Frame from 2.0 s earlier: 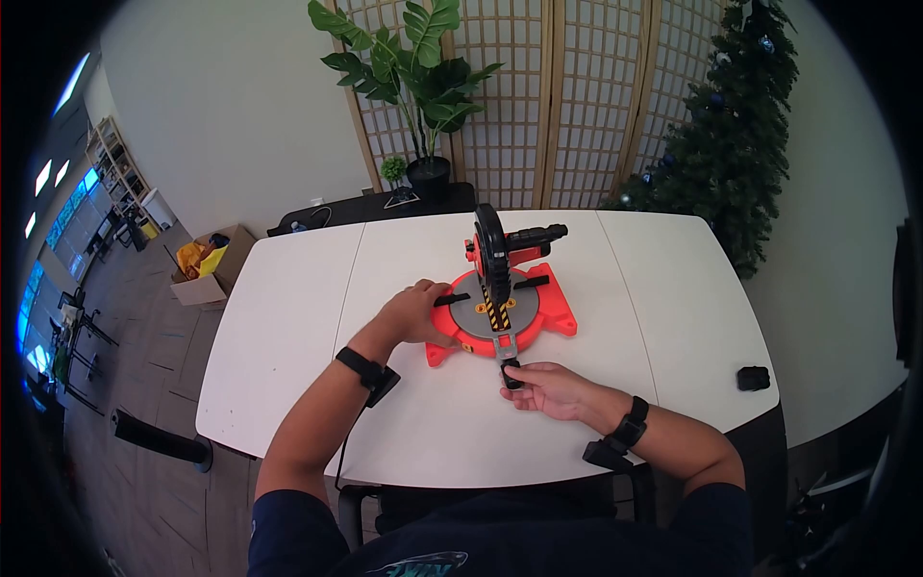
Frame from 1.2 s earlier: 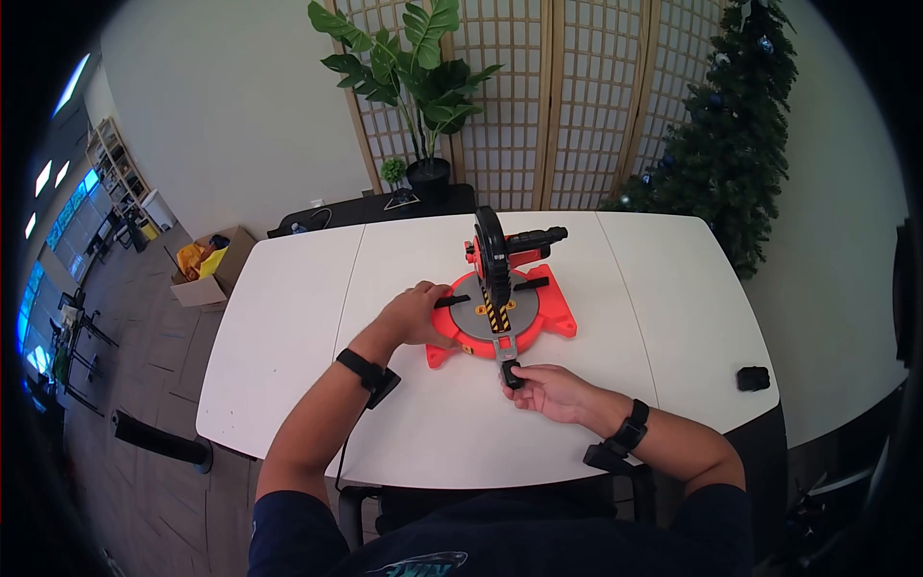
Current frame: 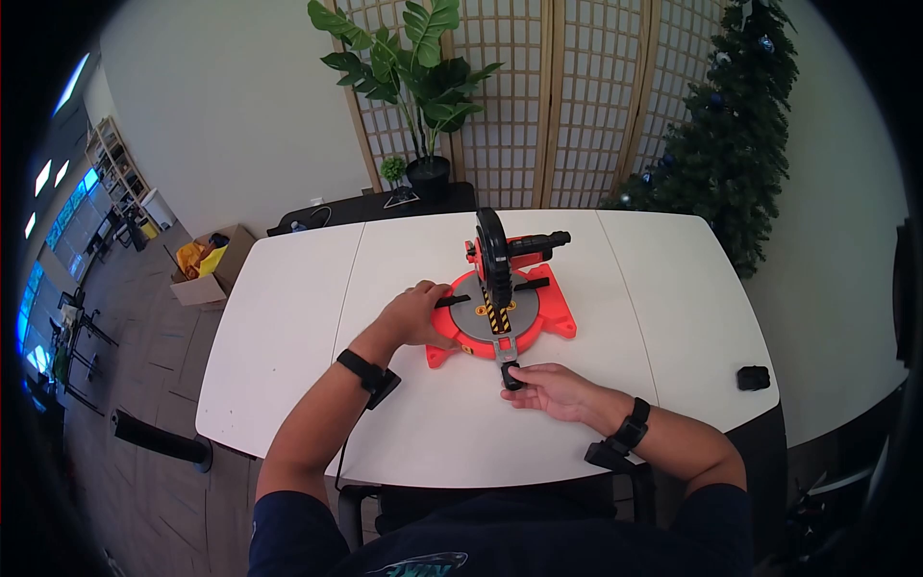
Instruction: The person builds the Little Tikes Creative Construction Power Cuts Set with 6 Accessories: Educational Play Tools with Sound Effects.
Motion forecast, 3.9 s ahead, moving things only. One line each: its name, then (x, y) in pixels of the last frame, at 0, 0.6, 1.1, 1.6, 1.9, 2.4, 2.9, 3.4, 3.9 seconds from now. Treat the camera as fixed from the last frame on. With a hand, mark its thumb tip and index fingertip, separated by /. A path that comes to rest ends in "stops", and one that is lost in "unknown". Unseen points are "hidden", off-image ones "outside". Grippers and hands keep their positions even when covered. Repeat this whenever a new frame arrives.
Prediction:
right hand: (513, 366)/(504, 375) (513, 363)/(503, 374) (517, 357)/(505, 370) (512, 364)/(503, 374) (513, 361)/(505, 372) (516, 360)/(505, 370) (514, 361)/(506, 371) (518, 360)/(507, 371) (509, 382)/(508, 394)

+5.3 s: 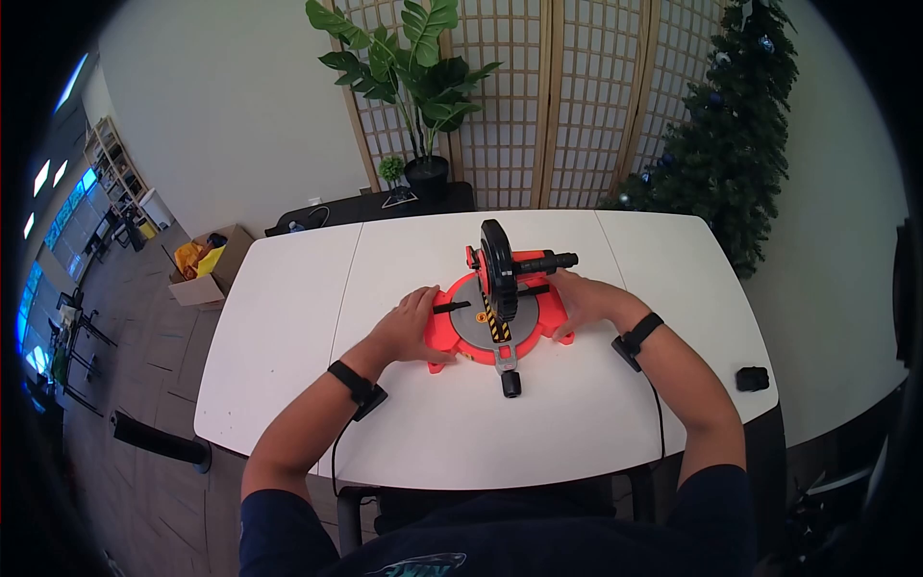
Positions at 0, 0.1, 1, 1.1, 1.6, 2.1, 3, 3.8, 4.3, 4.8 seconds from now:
orange and black toy miter saw: (499, 309) (499, 309) (497, 332) stops
small black screw knob: (511, 384) (511, 384) (499, 414) stops
left hand: (452, 360)/(435, 284) (451, 359)/(436, 285) (445, 376)/(437, 307) (445, 378)/(437, 309) (444, 380)/(436, 310) (429, 372)/(425, 302) (287, 365)/(282, 344) (254, 400)/(246, 388) (254, 409)/(246, 395) (249, 403)/(245, 393)
right hand: (557, 338)/(545, 278) (557, 338)/(543, 278) (555, 365)/(536, 305) (554, 365)/(538, 306) (556, 369)/(538, 306) (556, 371)/(543, 309) (699, 321)/(707, 316) (746, 398)/(752, 354) (755, 396)/(757, 360) (752, 390)/(759, 356)

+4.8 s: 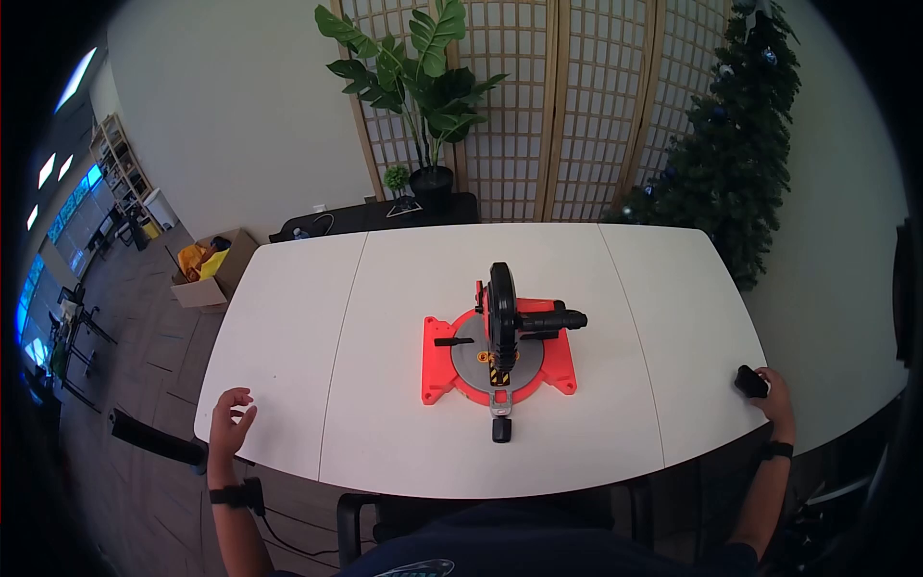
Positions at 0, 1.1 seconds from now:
black toy battery pack: (751, 382) (687, 292)
left hand: (251, 408)/(247, 398) (280, 328)/(275, 323)
right hand: (752, 402)/(759, 368) (690, 322)/(689, 260)

